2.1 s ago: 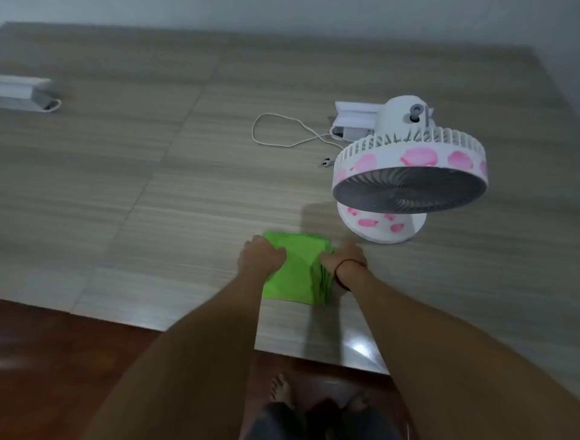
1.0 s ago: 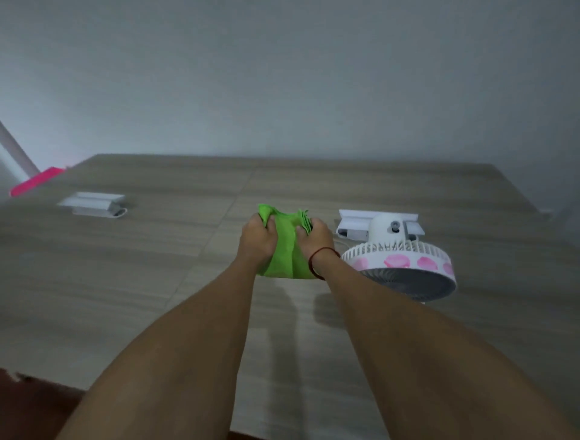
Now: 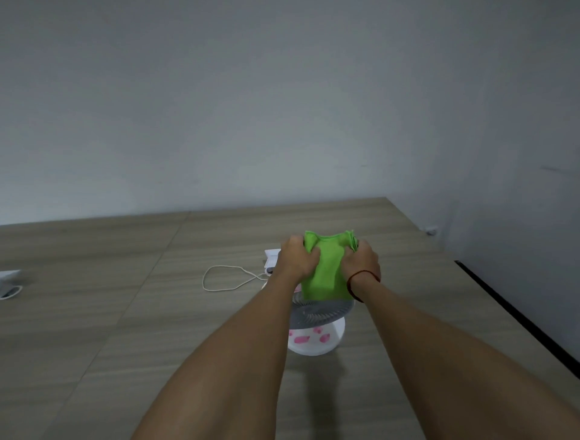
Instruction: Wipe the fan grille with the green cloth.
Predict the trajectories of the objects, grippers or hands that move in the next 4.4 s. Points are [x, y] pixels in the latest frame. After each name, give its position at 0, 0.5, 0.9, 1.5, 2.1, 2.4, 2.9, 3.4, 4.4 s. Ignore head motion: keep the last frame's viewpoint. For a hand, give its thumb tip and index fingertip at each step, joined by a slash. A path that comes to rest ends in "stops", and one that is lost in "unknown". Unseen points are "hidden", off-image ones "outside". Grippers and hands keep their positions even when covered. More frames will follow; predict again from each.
green cloth: [327, 266] [315, 279] [318, 275] [312, 276] [336, 298] [325, 271] [325, 273] [319, 270] [293, 268]
white desk fan: [316, 310] [302, 300] [298, 287] [296, 287] [302, 286] [300, 287] [301, 284] [298, 285] [297, 299]
left hand: [319, 249]/[312, 255] [295, 262]/[291, 283] [289, 253]/[282, 273] [284, 258]/[281, 268] [285, 255]/[282, 273] [285, 258]/[281, 269] [287, 254]/[281, 270] [283, 258]/[280, 263] [278, 241]/[269, 241]
right hand: [351, 247]/[352, 250] [314, 269]/[327, 257] [330, 260]/[335, 260] [324, 262]/[327, 254] [335, 267]/[322, 281] [338, 259]/[330, 269] [336, 262]/[326, 271] [330, 257]/[324, 263] [311, 247]/[311, 259]

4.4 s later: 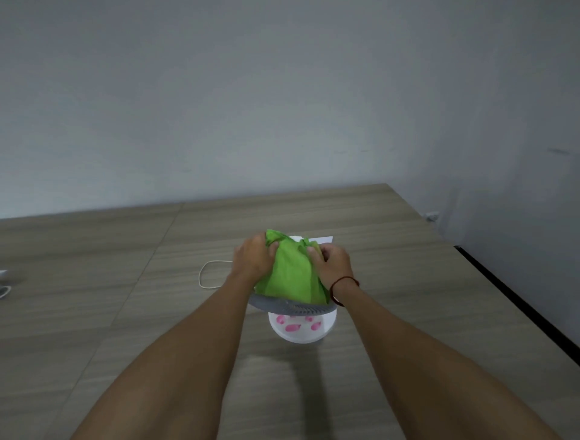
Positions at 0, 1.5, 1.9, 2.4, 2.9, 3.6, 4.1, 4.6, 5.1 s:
green cloth: [292, 270] [274, 269] [264, 286] [272, 267] [264, 264] [272, 264] [267, 298] [265, 275] [268, 276]
white desk fan: [297, 304] [305, 287] [294, 280] [294, 280] [294, 277] [293, 276] [292, 269] stops
left hand: [275, 242]/[265, 241] [292, 264]/[284, 249] [248, 269]/[258, 277] [266, 255]/[266, 258] [256, 258]/[260, 261] [263, 255]/[265, 257] [261, 274]/[274, 276] [251, 266]/[263, 271] [255, 262]/[267, 268]
right hand: [311, 248]/[311, 261] [325, 260]/[325, 270] [322, 253]/[318, 266] [302, 249]/[302, 262] [307, 245]/[308, 260] [302, 247]/[305, 265] [314, 247]/[315, 260] stops

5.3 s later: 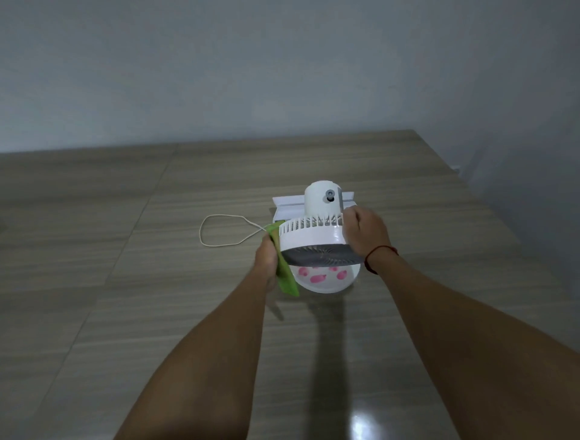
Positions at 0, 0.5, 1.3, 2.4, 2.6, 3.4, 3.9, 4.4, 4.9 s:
green cloth: [282, 260] [285, 228] [340, 232] [366, 249] [358, 238] [337, 237] [336, 243] [327, 266] [316, 291]
white desk fan: [319, 239] [322, 240] [334, 244] [329, 234] [320, 238] [319, 232] stops
left hand: [275, 233]/[290, 236] [276, 223]/[281, 225] [310, 219]/[297, 199] [301, 209]/[303, 208] [296, 211]/[297, 213] [321, 214]/[305, 206] [324, 220]/[283, 223] [323, 243]/[310, 258] [301, 284]/[302, 282]
right hand: [350, 212]/[351, 229] [350, 205]/[338, 219] [370, 216]/[364, 215] [374, 225]/[368, 226] [387, 222]/[372, 227] [350, 220]/[355, 224] [354, 227]/[363, 239] [337, 268]/[337, 263] [334, 279]/[333, 276]

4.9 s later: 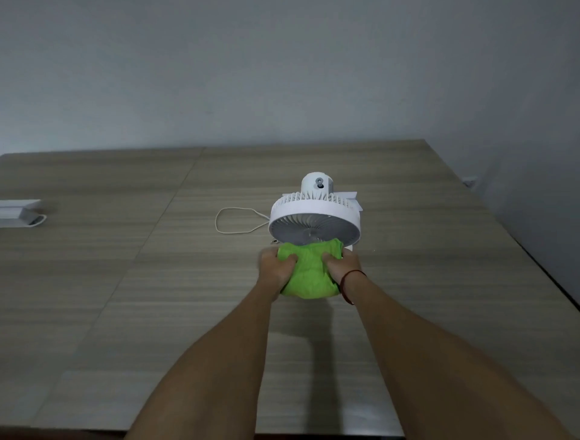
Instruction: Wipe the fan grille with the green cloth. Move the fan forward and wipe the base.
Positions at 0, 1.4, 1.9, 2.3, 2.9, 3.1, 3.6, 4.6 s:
green cloth: [310, 269] [316, 312] [318, 299] [318, 299] [318, 299] [318, 299] [318, 299] [321, 328]
white desk fan: [315, 219] [315, 219] [317, 211] [317, 210] [320, 223] [320, 236] [324, 264] [324, 280]
left hand: [294, 257]/[296, 256] [293, 274]/[291, 273] [286, 248]/[286, 248] [285, 242]/[289, 245] [284, 260]/[287, 260] [282, 271]/[284, 272] [281, 299]/[284, 293] [313, 355]/[310, 344]
right hand: [323, 255]/[324, 254] [336, 274]/[335, 273] [347, 250]/[350, 242] [344, 247]/[343, 238] [344, 259]/[342, 251] [345, 271]/[342, 263] [352, 297]/[349, 290] [329, 372]/[331, 342]

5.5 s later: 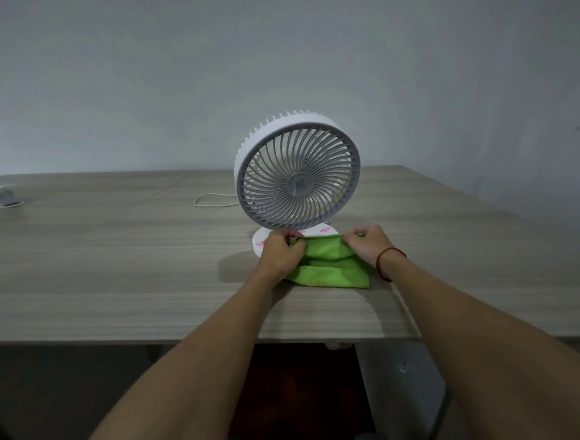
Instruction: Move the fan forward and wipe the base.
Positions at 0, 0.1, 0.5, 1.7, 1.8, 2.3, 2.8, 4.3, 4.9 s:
green cloth: [328, 262] [328, 260] [312, 266] [336, 253] [337, 250] [329, 253] [340, 244] [333, 252] [310, 258]
left hand: [300, 239]/[300, 238] [303, 233]/[296, 236] [280, 245]/[261, 232] [291, 254]/[258, 231] [290, 254]/[259, 230] [293, 252]/[265, 233] [291, 254]/[265, 231] [285, 256]/[262, 234] [278, 250]/[266, 237]
right hand: [342, 235]/[340, 241] [339, 230]/[338, 230] [313, 238]/[321, 227] [318, 234]/[322, 231] [321, 229]/[326, 228] [301, 243]/[301, 235] [333, 222]/[333, 229] [308, 240]/[313, 231] [310, 239]/[301, 232]

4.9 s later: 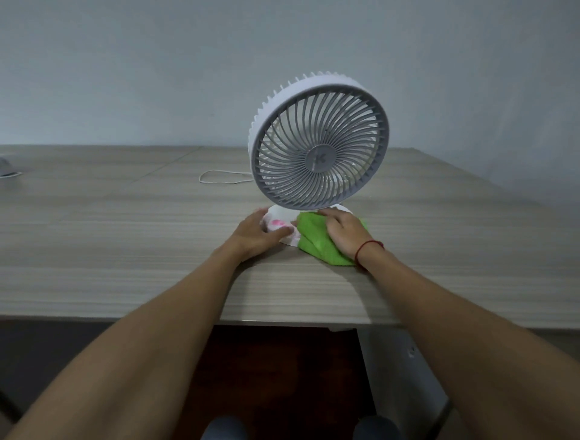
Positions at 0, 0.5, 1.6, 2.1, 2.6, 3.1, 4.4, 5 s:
green cloth: [322, 239] [331, 239] [306, 233] [286, 225] [282, 232] [268, 223] [293, 227] [303, 221]
white desk fan: [318, 156] [317, 156] [316, 156] [313, 155] [320, 156] [317, 155] [332, 157] [313, 155]
left hand: [292, 230]/[279, 216] [324, 228]/[302, 226] [333, 228]/[314, 219] [314, 222]/[306, 207] [304, 227]/[295, 214] [283, 214]/[277, 207] [316, 221]/[314, 211] [321, 215]/[318, 208]
right hand: [327, 220]/[316, 211] [341, 227]/[350, 225] [354, 216]/[345, 225] [335, 221]/[332, 215] [338, 223]/[339, 217] [339, 223]/[338, 219] [349, 227]/[344, 218] [337, 228]/[343, 219]

